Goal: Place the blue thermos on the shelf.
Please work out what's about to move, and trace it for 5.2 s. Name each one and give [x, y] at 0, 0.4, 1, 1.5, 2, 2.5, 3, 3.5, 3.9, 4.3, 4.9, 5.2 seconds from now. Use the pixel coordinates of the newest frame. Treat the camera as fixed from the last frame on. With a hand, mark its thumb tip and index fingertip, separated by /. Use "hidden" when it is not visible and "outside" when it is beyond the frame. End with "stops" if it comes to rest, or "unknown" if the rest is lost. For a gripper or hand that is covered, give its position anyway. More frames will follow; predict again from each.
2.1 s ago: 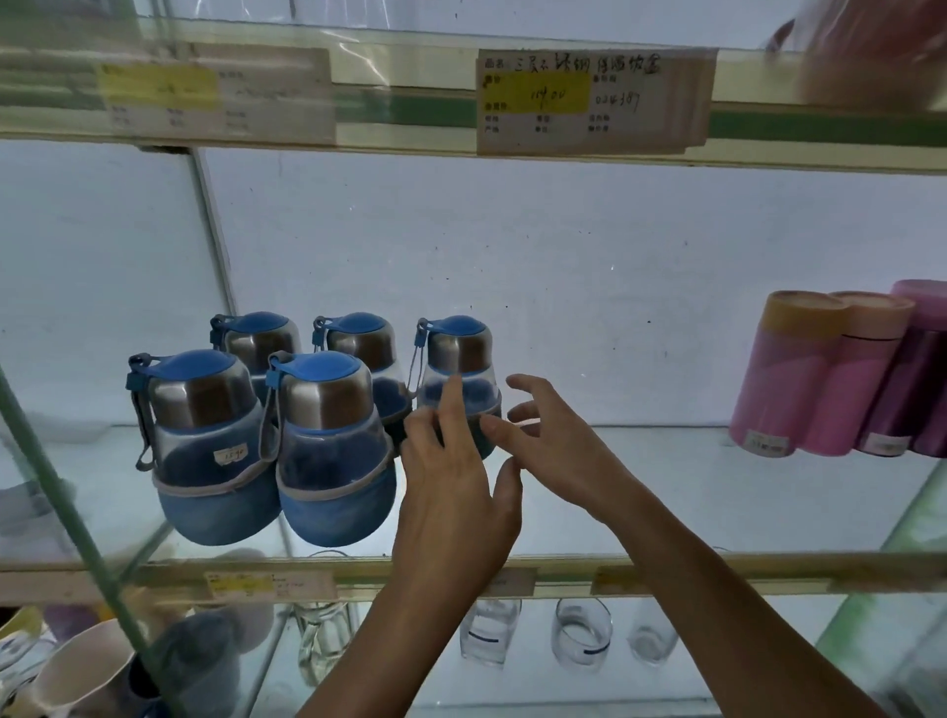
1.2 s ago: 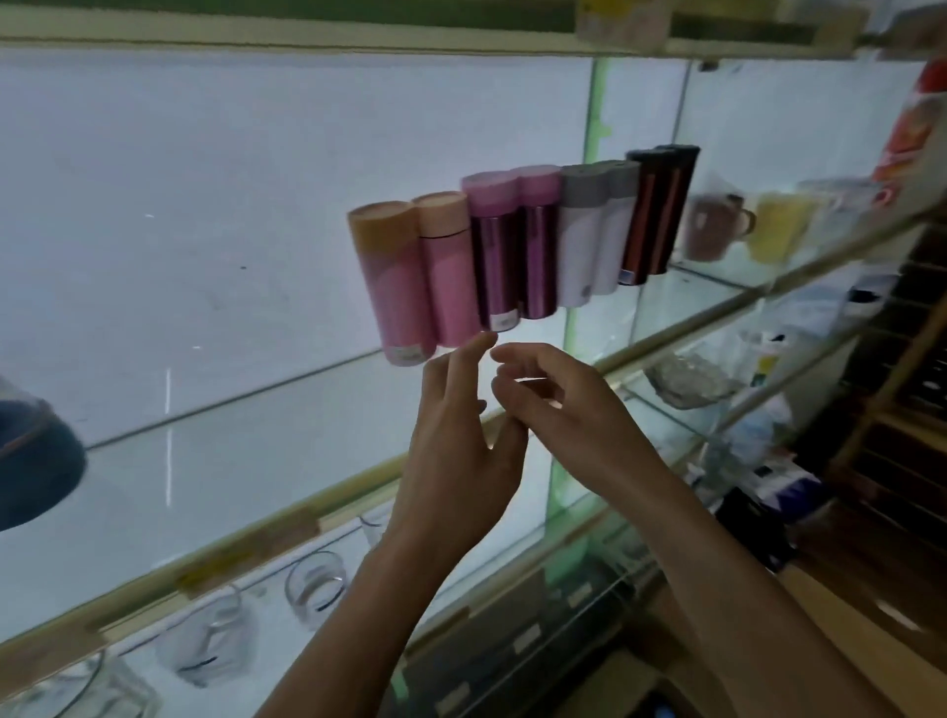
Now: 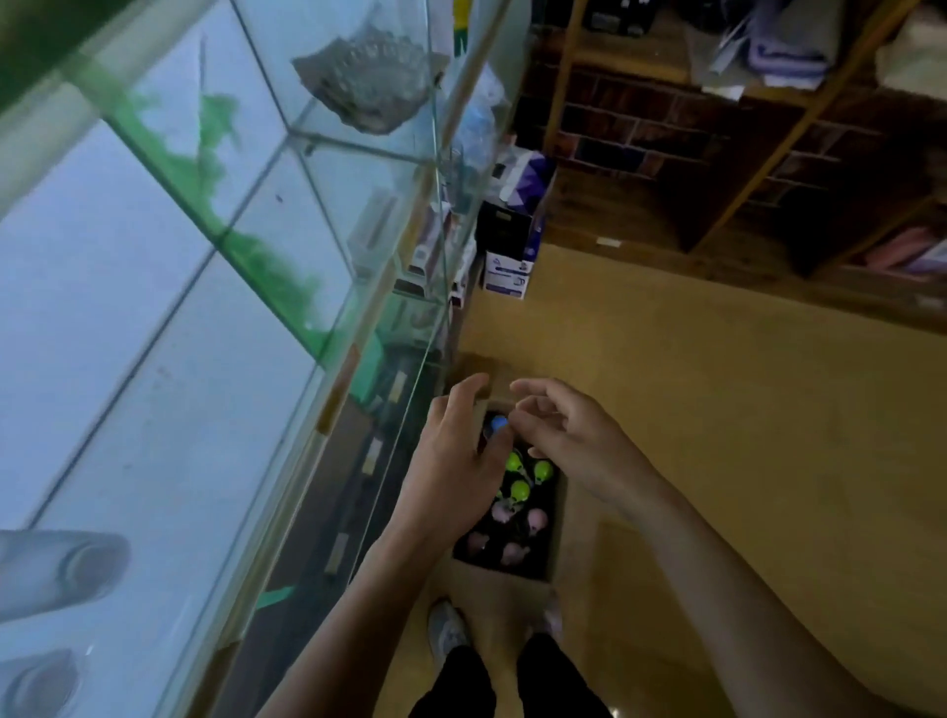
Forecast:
blue thermos with steel cap: [499, 425] [499, 425] [499, 425] [499, 425] [499, 425] [499, 425] [499, 425] [499, 431] [499, 432] [506, 430] [511, 434] [518, 444]
left hand: [507, 417]/[484, 365] [519, 456]/[504, 425] [523, 478]/[514, 457] [513, 464]/[507, 441] [514, 454]/[512, 432] [510, 449]/[512, 429] [507, 437]/[504, 433] [505, 438]/[490, 431] [504, 442]/[497, 442] [503, 429]/[502, 431] [504, 420]/[497, 424] [497, 417]/[499, 421]
right hand: [509, 406]/[507, 384] [523, 446]/[526, 428] [520, 468]/[523, 451] [512, 461]/[516, 441] [517, 457]/[522, 439] [521, 452]/[526, 431] [526, 451]/[531, 430] [531, 457]/[536, 435] [528, 456]/[531, 434] [524, 453]/[527, 432] [518, 447]/[526, 419] [512, 451]/[514, 424]

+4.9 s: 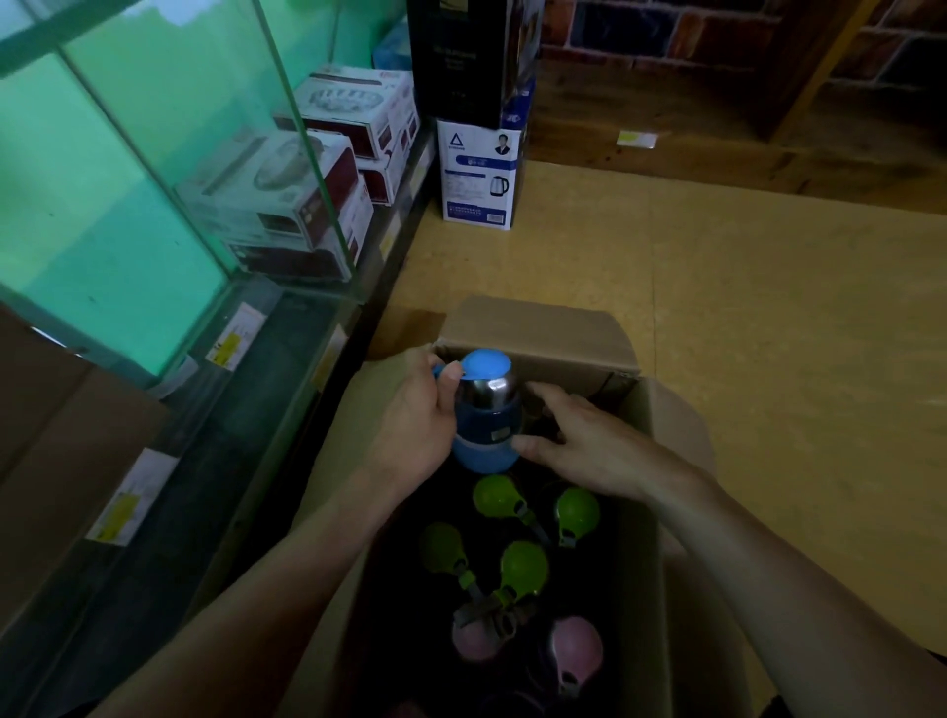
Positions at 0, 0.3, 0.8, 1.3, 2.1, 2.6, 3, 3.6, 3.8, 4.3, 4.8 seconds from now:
blue thermos with steel cap: [487, 412] [504, 433] [505, 431] [489, 430] [483, 668] hidden hidden hidden hidden hidden hidden
left hand: [459, 358]/[446, 379] [440, 348]/[448, 367] [448, 384]/[464, 358] [449, 403]/[459, 371] [394, 652]/[423, 576] unknown
right hand: [505, 438]/[522, 373] [484, 440]/[491, 375] [495, 422]/[497, 378] [480, 407]/[477, 394] [481, 591]/[460, 573] unknown

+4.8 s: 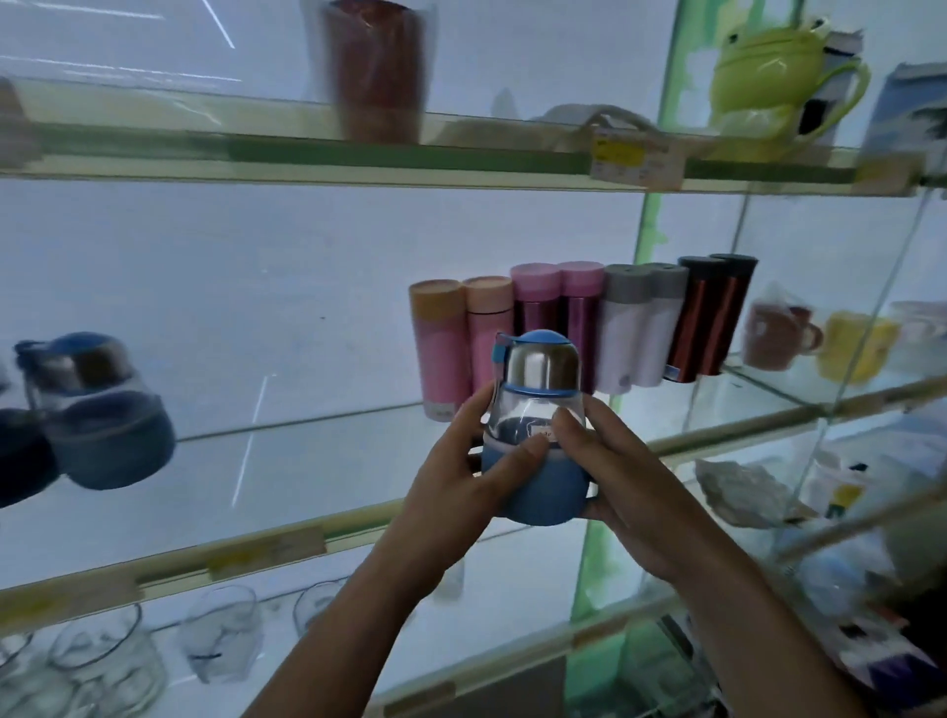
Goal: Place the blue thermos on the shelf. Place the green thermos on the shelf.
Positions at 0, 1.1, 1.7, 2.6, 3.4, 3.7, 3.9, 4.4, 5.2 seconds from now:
blue thermos with steel cap: [537, 428] [127, 438] [51, 457] [31, 468] [1, 470] outside outside outside hidden
left hand: [546, 440]/[525, 379] [169, 489]/[121, 394] [92, 483]/[17, 402] [52, 545]/outside [34, 538]/outside [78, 522]/[32, 488] [161, 495]/[140, 449] [381, 480]/[374, 431] [699, 627]/[705, 578]
right hand: [557, 415]/[534, 393] [128, 428]/[154, 399] [42, 457]/[99, 400] [68, 528]/[104, 443] [56, 509]/[88, 430] [101, 498]/[108, 435] [184, 485]/[174, 436] [397, 474]/[387, 430] [702, 625]/[699, 581]

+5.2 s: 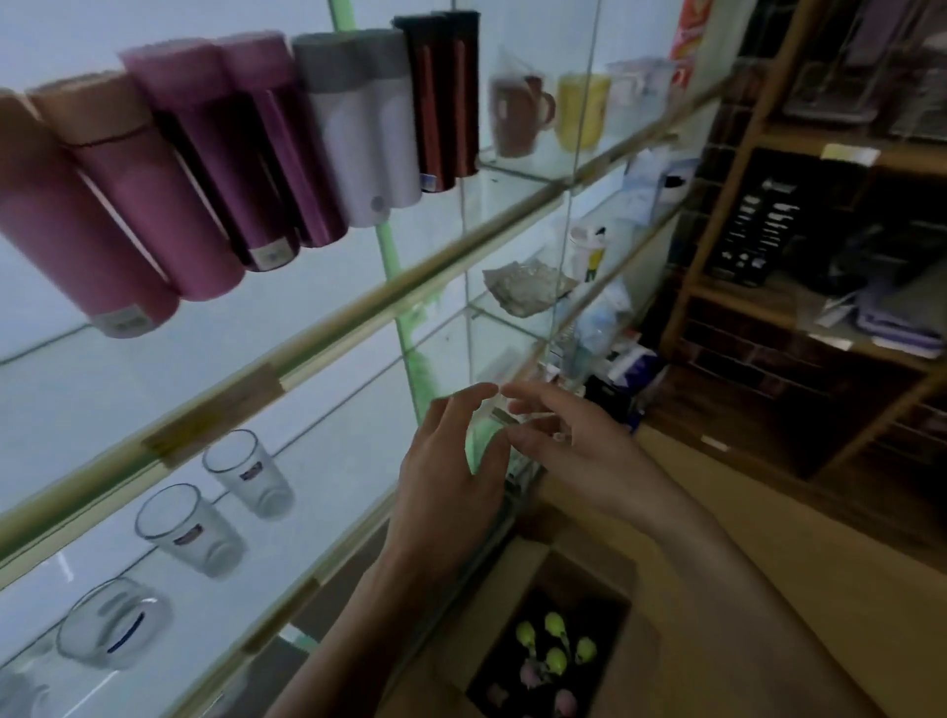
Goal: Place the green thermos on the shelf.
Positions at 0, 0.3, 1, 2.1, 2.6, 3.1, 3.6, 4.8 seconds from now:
left hand: [504, 427]/[501, 381] [539, 473]/[539, 439] [557, 584]/[562, 556] [560, 638]/[563, 617] [556, 629]/[554, 608] [560, 634]/[560, 616] [557, 625]/[554, 606] [553, 579]/[561, 583]
right hand: [506, 423]/[498, 385] [541, 467]/[544, 438] [567, 586]/[573, 568] [560, 637]/[566, 616] [566, 642]/[570, 619] [558, 643]/[564, 623] [554, 642]/[561, 622] [558, 611]/[568, 594]

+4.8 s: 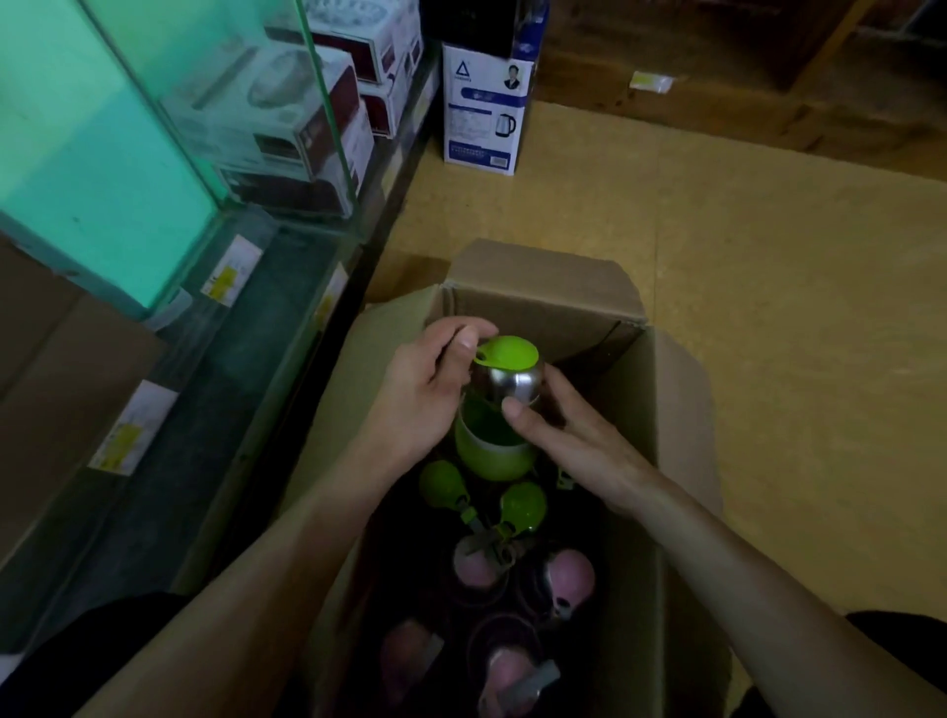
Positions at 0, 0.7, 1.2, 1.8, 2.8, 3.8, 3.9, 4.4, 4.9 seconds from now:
green thermos with steel cap: [500, 407] [522, 409] [512, 413] [514, 405] hidden hidden hidden hidden hidden
left hand: [465, 328]/[491, 331] [482, 360]/[504, 374] [535, 468]/[502, 370] [561, 495]/[492, 372] unknown
right hand: [504, 399]/[513, 354] [524, 390]/[516, 367] [527, 393]/[508, 395] [530, 409]/[506, 383] unknown

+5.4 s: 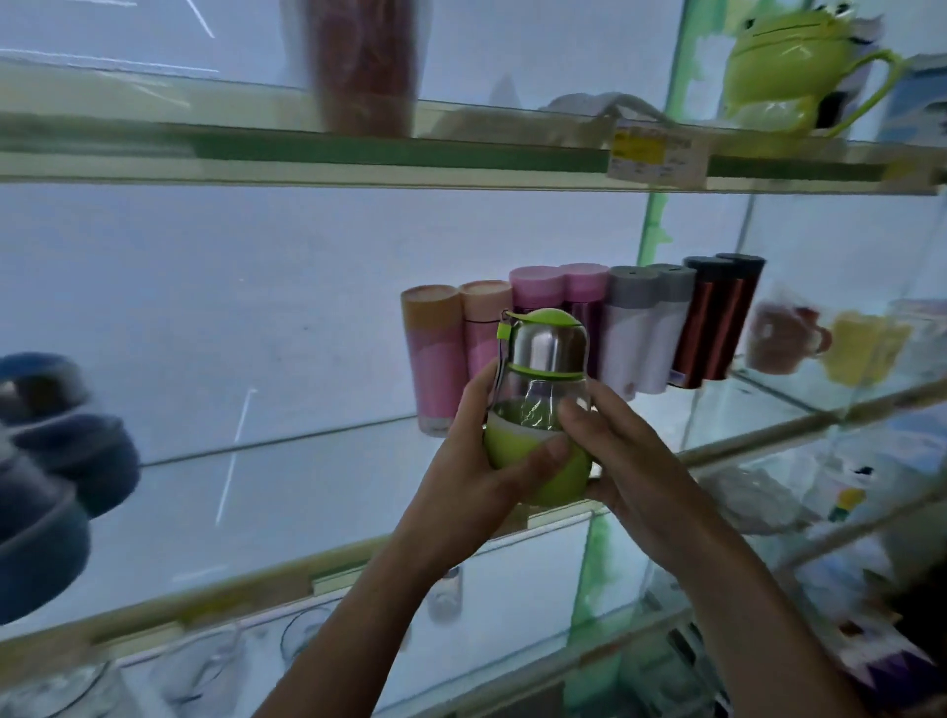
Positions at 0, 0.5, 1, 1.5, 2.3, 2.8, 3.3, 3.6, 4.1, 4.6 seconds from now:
green thermos with steel cap: [540, 407] [378, 407] [236, 413] [197, 422] [191, 418] [175, 417] [164, 419] stops
left hand: [556, 450]/[521, 362] [402, 444]/[349, 357] [270, 437]/[195, 357] [215, 443]/[149, 373] [198, 443]/[80, 386] [209, 469]/[118, 402] [207, 484]/[115, 411] [205, 495]/[133, 414] [302, 473]/[281, 410] [504, 503]/[508, 447]
right hand: [562, 405]/[539, 378] [393, 400]/[370, 372] [231, 407]/[228, 369] [156, 441]/[189, 384] [163, 437]/[205, 375] [144, 435]/[213, 384] [126, 452]/[181, 389] [167, 456]/[224, 391] [302, 451]/[311, 418] [521, 501]/[517, 467]

